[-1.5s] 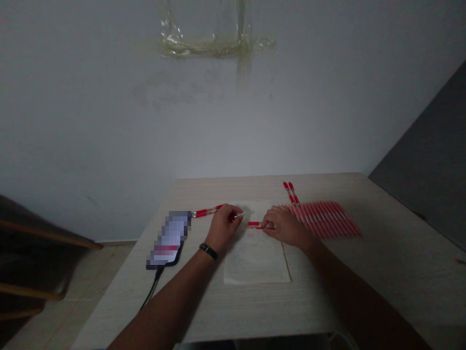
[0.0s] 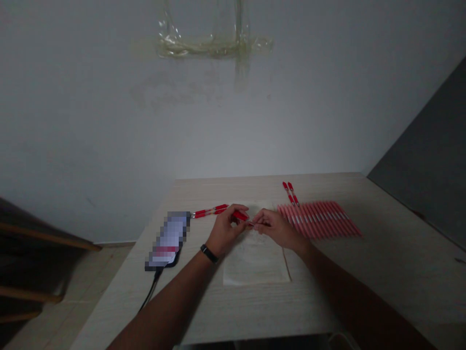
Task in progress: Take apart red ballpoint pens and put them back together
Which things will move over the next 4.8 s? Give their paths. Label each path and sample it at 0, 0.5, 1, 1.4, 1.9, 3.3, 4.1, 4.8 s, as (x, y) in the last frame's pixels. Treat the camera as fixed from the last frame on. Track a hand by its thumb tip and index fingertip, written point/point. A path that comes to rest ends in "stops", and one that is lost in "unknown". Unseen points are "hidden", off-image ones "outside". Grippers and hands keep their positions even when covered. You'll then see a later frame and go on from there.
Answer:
clear pen barrel with red clip end: (242, 218) (244, 217) (241, 217) (240, 218) (253, 233) (257, 244) stops
small red pen click button: hidden hidden (255, 223) (260, 220) (267, 213) (263, 229) (265, 234) (265, 234)
left hand: (250, 223)/(248, 211) (246, 222)/(249, 207) (244, 221)/(247, 208) (246, 219)/(243, 216) (255, 238)/(258, 230) (251, 233)/(251, 234) (247, 229)/(248, 231) (245, 229)/(245, 227)
right hand: (254, 227)/(255, 224) (252, 233)/(253, 226) (254, 230)/(254, 227) (261, 223)/(261, 224) (269, 216)/(269, 218) (266, 233)/(265, 231) (271, 228)/(272, 230) (273, 229)/(274, 231)

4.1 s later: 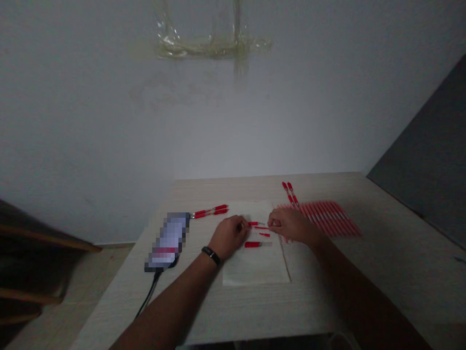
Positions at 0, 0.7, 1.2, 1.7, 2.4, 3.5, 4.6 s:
left hand: (247, 229)/(248, 231) (244, 229)/(245, 227) (244, 228)/(245, 227) (233, 214)/(233, 215) (228, 206)/(226, 214) (229, 207)/(228, 211) (229, 208)/(229, 211)
right hand: (271, 228)/(271, 230) (273, 229)/(274, 231) (273, 229)/(274, 231) (278, 210)/(283, 213) (281, 202)/(291, 211) (283, 199)/(291, 210) (287, 204)/(287, 211)

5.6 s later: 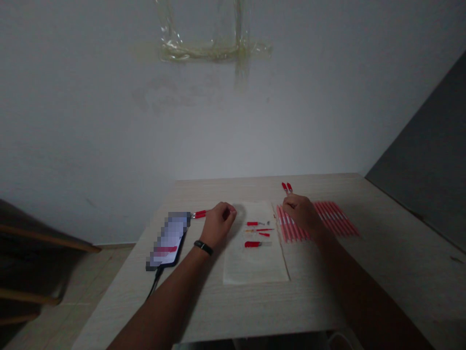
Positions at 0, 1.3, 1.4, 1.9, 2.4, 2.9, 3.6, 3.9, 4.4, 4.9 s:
small red pen click button: (264, 234) (265, 235) (264, 234) (265, 235) (263, 233) (264, 228) (263, 227) (258, 228) stops
left hand: (235, 212)/(234, 215) (250, 235)/(252, 236) (250, 235)/(252, 236) (248, 235)/(250, 237) (248, 235)/(250, 236) (248, 232)/(251, 234) (249, 231)/(251, 234) (253, 231)/(253, 233) (251, 228)/(250, 229) (256, 236)/(252, 227)
right hand: (286, 205)/(288, 212) (268, 232)/(270, 232) (267, 235)/(270, 233) (271, 236)/(268, 235) (268, 233)/(268, 233) (266, 232)/(267, 232) (266, 231)/(267, 231) (262, 231)/(262, 231) (258, 230)/(257, 229) (261, 227)/(262, 227)

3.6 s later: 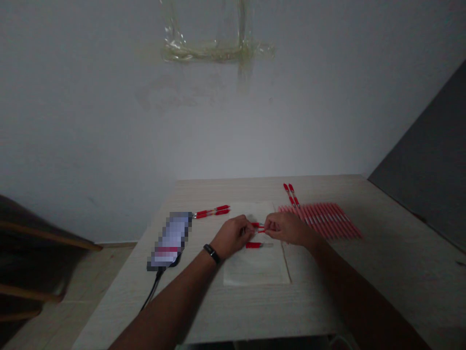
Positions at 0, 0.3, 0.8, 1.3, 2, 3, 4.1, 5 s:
clear pen barrel with red clip end: (258, 245) (258, 245) (258, 245) (258, 245) (257, 234) (249, 222) (240, 221) (239, 220)
left hand: (250, 232)/(252, 235) (254, 232)/(254, 235) (253, 229)/(251, 230) (257, 238)/(253, 228) (255, 239)/(256, 236) (251, 227)/(252, 224) (246, 224)/(246, 221) (245, 222)/(245, 219)
right hand: (268, 232)/(268, 232) (263, 233)/(263, 233) (259, 231)/(258, 230) (263, 228)/(264, 228) (267, 223)/(267, 224) (269, 221)/(262, 214) (266, 225)/(265, 226) (264, 228)/(265, 227)

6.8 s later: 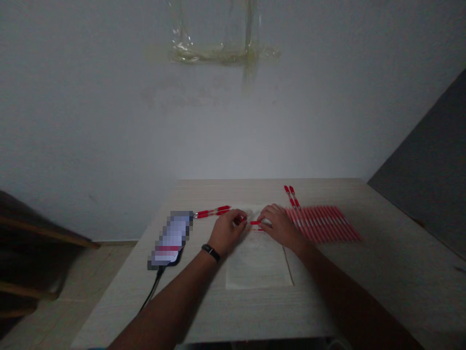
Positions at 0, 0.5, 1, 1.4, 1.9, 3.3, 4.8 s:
pen barrel section with red grip: (256, 223) (265, 212) (265, 216) stops
left hand: (245, 223)/(247, 219) (246, 224)/(248, 220) (246, 225)/(251, 222) (246, 226)/(251, 222) (245, 225)/(250, 222) (247, 226)/(250, 222) (253, 226)/(251, 228)
right hand: (260, 225)/(260, 223) (270, 214)/(268, 213) (269, 216)/(267, 216) (269, 214)/(272, 223) (270, 217)/(271, 221) (271, 219)/(268, 217) (271, 215)/(277, 226)

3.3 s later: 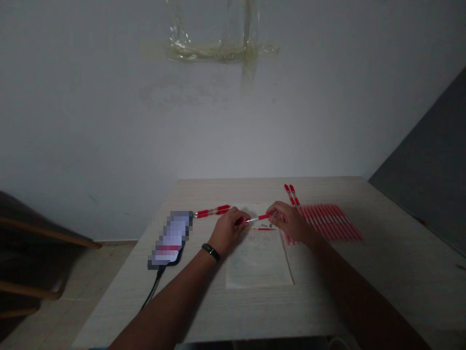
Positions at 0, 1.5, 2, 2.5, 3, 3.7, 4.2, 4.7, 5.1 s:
pen barrel section with red grip: (264, 217) (266, 217) (262, 220) (243, 204) (239, 203) (251, 208) (257, 218) stops
thin red ink refill: (261, 228) (261, 228) (261, 228) (261, 229) (267, 216) (273, 205) (267, 216) (264, 213) (259, 216)
left hand: (247, 225)/(250, 221) (253, 225)/(251, 227) (254, 227)/(253, 225) (247, 216)/(243, 218) (246, 215)/(242, 217) (243, 218)/(246, 213) stops
right hand: (271, 218)/(268, 216) (271, 213)/(277, 225) (264, 217)/(268, 225) (261, 233)/(262, 230) (267, 217)/(267, 218) (274, 207)/(270, 207) (265, 219)/(262, 216) (273, 211)/(273, 213) (268, 214)/(269, 213)

